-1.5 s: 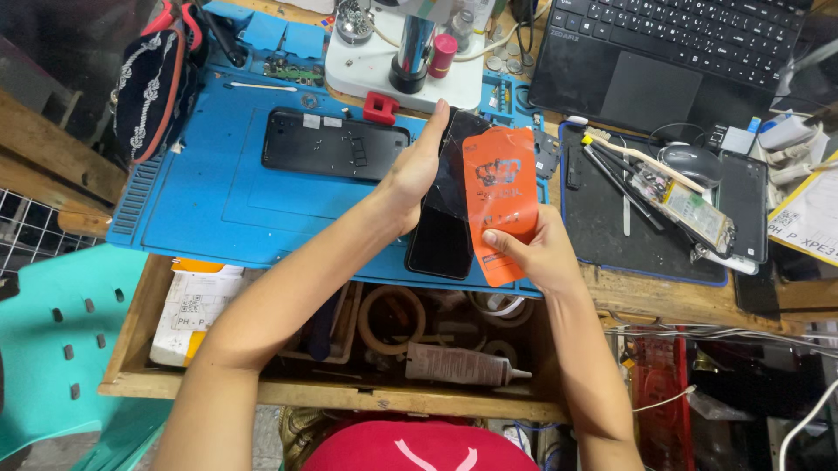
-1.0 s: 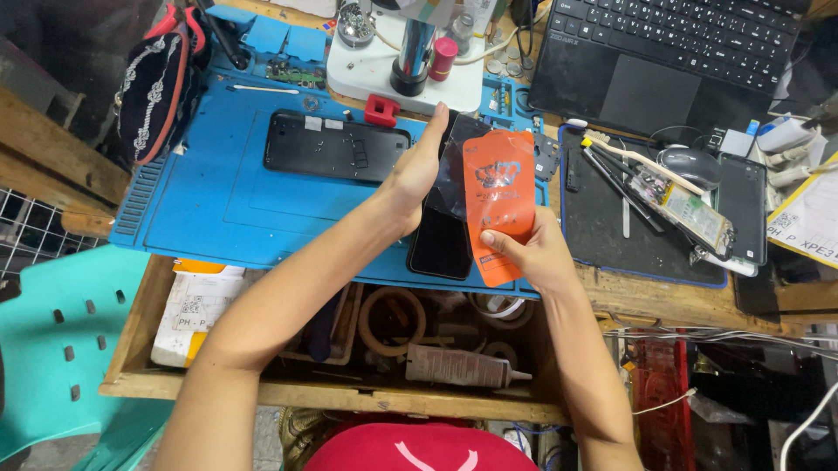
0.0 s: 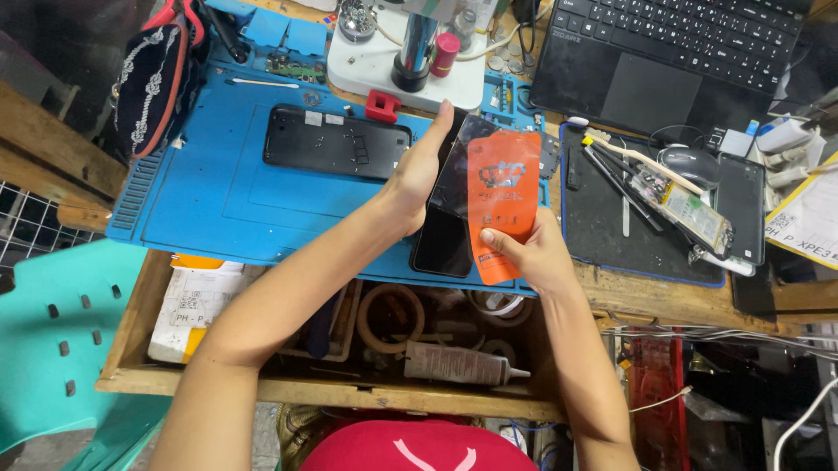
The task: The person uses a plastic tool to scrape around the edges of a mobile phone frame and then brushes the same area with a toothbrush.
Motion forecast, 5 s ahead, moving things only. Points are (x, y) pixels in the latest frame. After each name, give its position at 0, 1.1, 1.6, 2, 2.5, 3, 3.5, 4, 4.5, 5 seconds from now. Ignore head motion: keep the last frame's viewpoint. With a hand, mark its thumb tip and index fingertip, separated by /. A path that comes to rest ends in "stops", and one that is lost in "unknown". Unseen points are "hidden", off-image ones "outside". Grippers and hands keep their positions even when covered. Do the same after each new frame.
left hand: (447, 106)/(468, 117) (445, 101)/(454, 121) (439, 96)/(457, 112) (429, 93)/(480, 109) (428, 98)/(452, 114) (433, 96)/(454, 115) (436, 99)/(472, 116) stops
right hand: (481, 234)/(483, 215) (477, 237)/(482, 218) (483, 230)/(484, 212) (494, 246)/(492, 225) (485, 251)/(491, 241) (485, 252)/(489, 237) (487, 256)/(494, 237) (484, 256)/(490, 241) (490, 256)/(500, 231) (497, 232)/(492, 225)

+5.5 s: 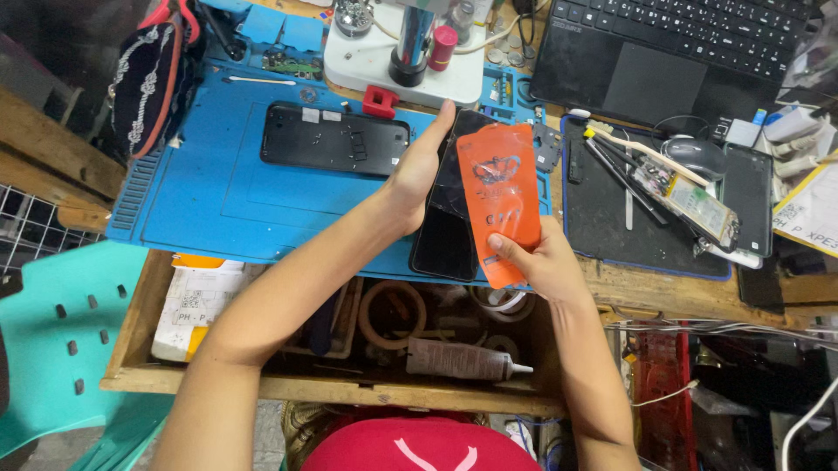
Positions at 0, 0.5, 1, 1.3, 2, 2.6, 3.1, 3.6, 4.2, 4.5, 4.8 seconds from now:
left hand: (449, 106)/(480, 115) (453, 108)/(480, 122) (451, 110)/(471, 121) (451, 110)/(467, 119) (450, 104)/(499, 131) (451, 103)/(503, 126) (451, 109)/(491, 128) (457, 110)/(494, 132) (455, 110)/(498, 132) (450, 106)/(488, 125) (445, 106)/(481, 125)

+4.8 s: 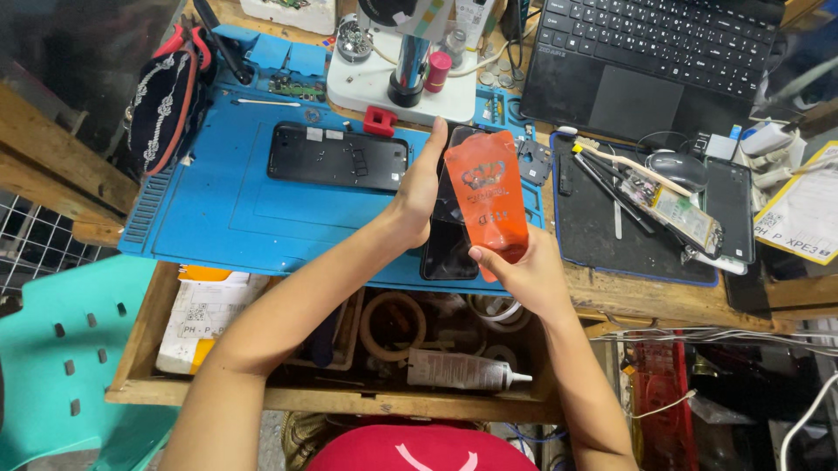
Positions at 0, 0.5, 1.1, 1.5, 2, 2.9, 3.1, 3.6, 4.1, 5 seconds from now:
black phone with cracked screen: (449, 205) (449, 206) (451, 204) (452, 203) (450, 189) (450, 189) (450, 177) (493, 176) (476, 149) (427, 201)
orange plastic card: (487, 201) (488, 202) (491, 200) (493, 204) (514, 200) (567, 179) (599, 181) (593, 172) (666, 127) (596, 175)
left hand: (438, 124)/(472, 141) (439, 122)/(475, 139) (437, 120)/(483, 135) (436, 119)/(483, 131) (411, 109)/(452, 116) (414, 105)/(478, 144) (418, 99)/(482, 132) (509, 208)/(515, 133) (449, 172)/(491, 127) (372, 114)/(457, 140)
right hand: (473, 252)/(484, 244) (475, 253)/(482, 239) (484, 252)/(484, 243) (494, 254)/(491, 251) (491, 255)/(494, 244) (542, 214)/(539, 204) (553, 207)/(550, 203) (579, 197)/(575, 197) (623, 170)/(622, 171) (484, 201)/(483, 188)

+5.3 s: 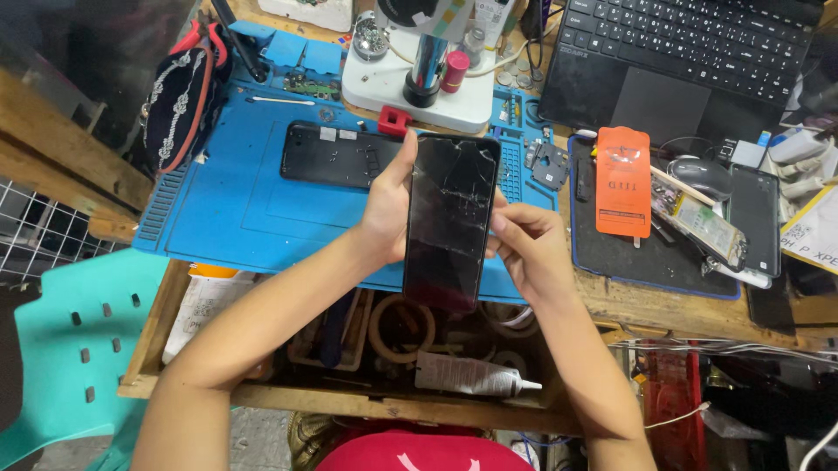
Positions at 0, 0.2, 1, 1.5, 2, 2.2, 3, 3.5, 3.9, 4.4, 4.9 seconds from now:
black phone with cracked screen: (449, 220) (451, 223) (456, 213) (453, 217) (435, 225) (433, 226) (448, 215) (448, 230) stops
orange plastic card: (623, 182) (623, 182) (623, 182) (623, 182) (623, 182) (617, 184) (559, 174) (531, 201) (524, 207) (561, 195) (532, 200)
left hand: (404, 129)/(487, 157) (409, 133)/(488, 163) (418, 131)/(491, 162) (433, 141)/(488, 178) (439, 137)/(481, 192) (449, 214)/(478, 191) (456, 224)/(498, 211) (454, 234)/(479, 218) (405, 247)/(447, 208) (392, 237)/(424, 207) (392, 231)/(423, 200)
right hand: (498, 219)/(490, 214) (499, 227)/(492, 222) (495, 235)/(485, 227) (463, 253)/(437, 247) (614, 173)/(655, 88) (610, 191)/(649, 112) (555, 194)/(549, 173) (512, 230)/(519, 210) (510, 229)/(517, 210) (554, 205)/(554, 191) (549, 211)/(526, 200)

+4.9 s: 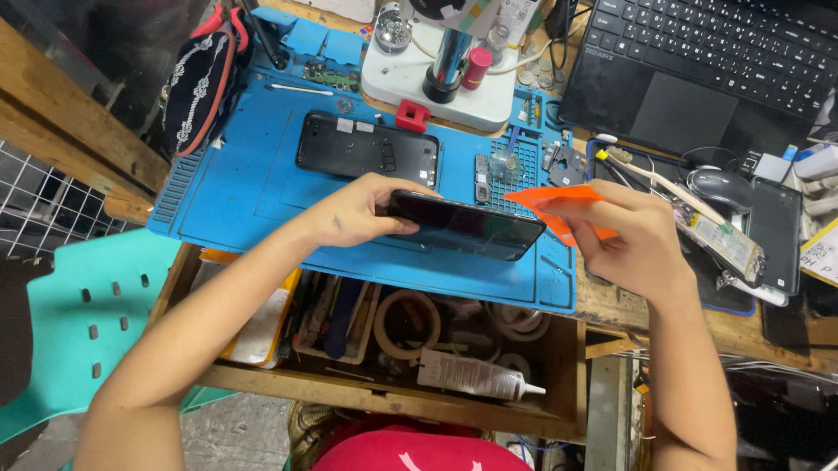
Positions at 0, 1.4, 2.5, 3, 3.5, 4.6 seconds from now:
orange plastic card: (560, 207) (473, 214) (474, 211) (476, 213) (464, 210) (463, 209)
right hand: (569, 218)/(548, 206) (496, 210)/(487, 198) (471, 215)/(475, 200) (474, 208)/(468, 194) stops

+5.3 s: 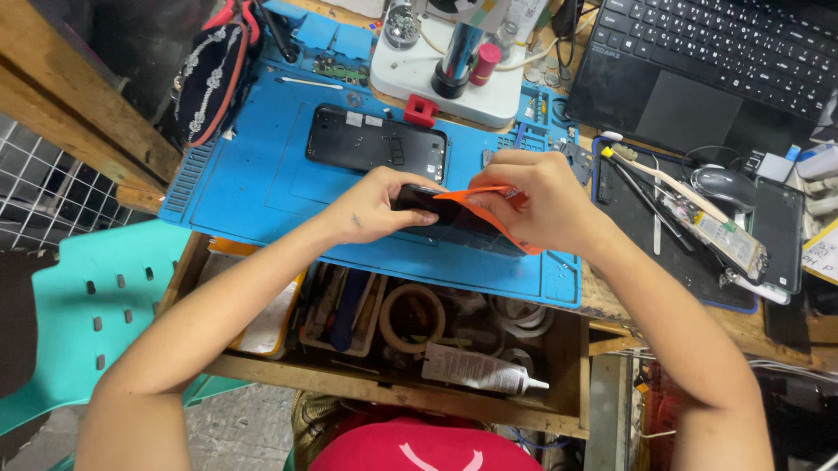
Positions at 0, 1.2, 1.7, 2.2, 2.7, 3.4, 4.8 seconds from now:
orange plastic card: (490, 205) (505, 201) (501, 193) (511, 203) (508, 192) stops
right hand: (475, 199)/(474, 188) (499, 204)/(515, 198) (496, 204)/(495, 194) (488, 200)/(491, 196) (482, 202)/(494, 192) (475, 204)/(482, 187) (480, 206)/(488, 192)

